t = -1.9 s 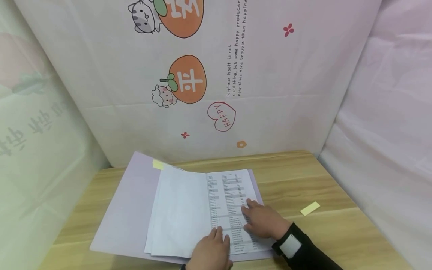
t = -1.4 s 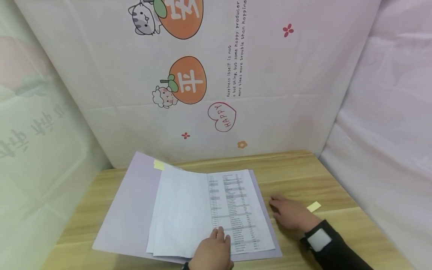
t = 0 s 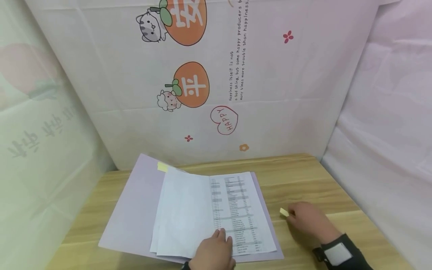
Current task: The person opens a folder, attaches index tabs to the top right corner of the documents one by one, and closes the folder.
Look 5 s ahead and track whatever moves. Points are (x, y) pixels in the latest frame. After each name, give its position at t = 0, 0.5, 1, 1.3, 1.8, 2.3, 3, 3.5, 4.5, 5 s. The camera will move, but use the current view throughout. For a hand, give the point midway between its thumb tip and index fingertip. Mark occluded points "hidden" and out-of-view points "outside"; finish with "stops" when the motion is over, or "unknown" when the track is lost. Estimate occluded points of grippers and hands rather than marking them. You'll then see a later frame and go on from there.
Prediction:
yellow index tab pad: (285, 213) (253, 223) (232, 227) (230, 226) (230, 226) (230, 227) (230, 228) (227, 225) hidden hidden
yellow index tab: hidden hidden hidden hidden hidden hidden hidden (239, 219) (269, 203) (279, 200)
left hand: (237, 254) (238, 243) (239, 227) (236, 228) (235, 226) (236, 229) (235, 228) (231, 225) unknown
right hand: (294, 218) (260, 228) (238, 233) (237, 231) (241, 230) (243, 230) (243, 230) (251, 223) (282, 208) (292, 206)

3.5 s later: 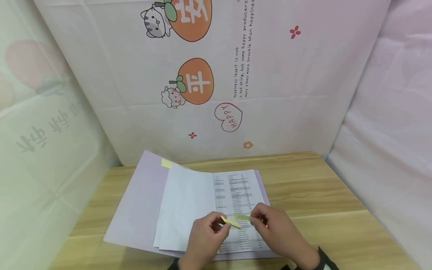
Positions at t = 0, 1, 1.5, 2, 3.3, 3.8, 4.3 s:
yellow index tab pad: (231, 223) hidden hidden (298, 249) hidden hidden hidden
yellow index tab: (243, 218) (273, 201) (283, 199) (283, 199) (283, 202) (280, 201) (279, 201)
right hand: (255, 221) (286, 207) (296, 205) (296, 205) (296, 208) (293, 208) (292, 205)

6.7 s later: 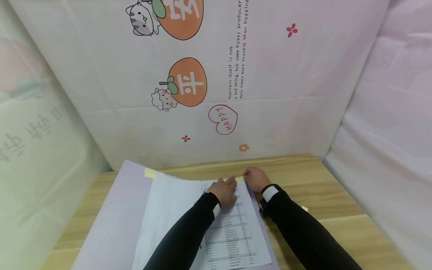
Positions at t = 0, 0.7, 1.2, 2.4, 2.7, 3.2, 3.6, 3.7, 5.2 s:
left hand: (241, 189) (240, 190) (241, 190) (244, 196) (246, 200) (248, 203) (254, 217) (256, 223) (248, 235)
right hand: (249, 177) (248, 176) (249, 178) (246, 185) (240, 187) (249, 195) unknown

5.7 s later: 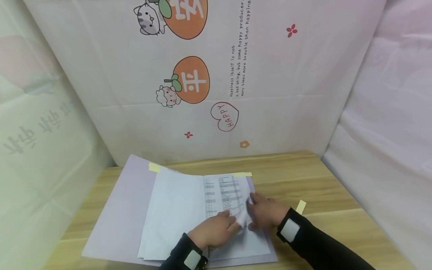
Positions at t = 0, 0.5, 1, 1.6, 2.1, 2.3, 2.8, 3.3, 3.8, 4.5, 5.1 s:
yellow index tab: (242, 174) (242, 174) (242, 174) (210, 171) (188, 178) (185, 177) (165, 176) (154, 171) hidden hidden hidden
printed document page: (227, 208) (230, 206) (229, 203) (224, 205) (208, 212) (205, 211) (190, 214) (180, 215) stops
left hand: (245, 222) (247, 226) (259, 207) (243, 214) (205, 217) (199, 219) (182, 226) (168, 223) (186, 224) (226, 251) (224, 252)
right hand: (253, 217) (257, 224) (252, 218) (251, 216) (251, 215) (250, 215) (250, 216) (250, 216) (250, 216) (243, 214) (210, 196)

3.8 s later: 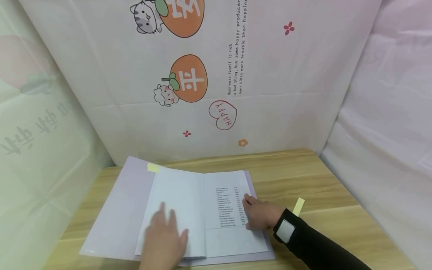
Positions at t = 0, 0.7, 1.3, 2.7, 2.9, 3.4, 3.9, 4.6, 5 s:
left hand: (185, 222) (225, 248) (223, 249) (224, 247) stops
right hand: (249, 214) (241, 212) (209, 194) (285, 189) (295, 196) (305, 209) (309, 208) (307, 208) (299, 207)

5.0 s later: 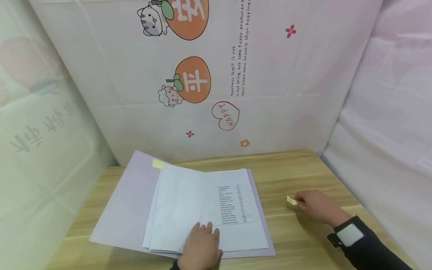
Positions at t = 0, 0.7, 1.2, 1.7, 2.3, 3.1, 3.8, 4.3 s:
yellow index tab pad: (292, 201) (256, 218) (236, 227) (233, 227) (232, 228) (234, 229) (233, 231) (235, 233)
left hand: (225, 242) (239, 238) (241, 226) (239, 226) (238, 225) (240, 227) (239, 230) (238, 229)
right hand: (300, 206) (262, 221) (241, 231) (245, 232) (242, 226) (243, 232) stops

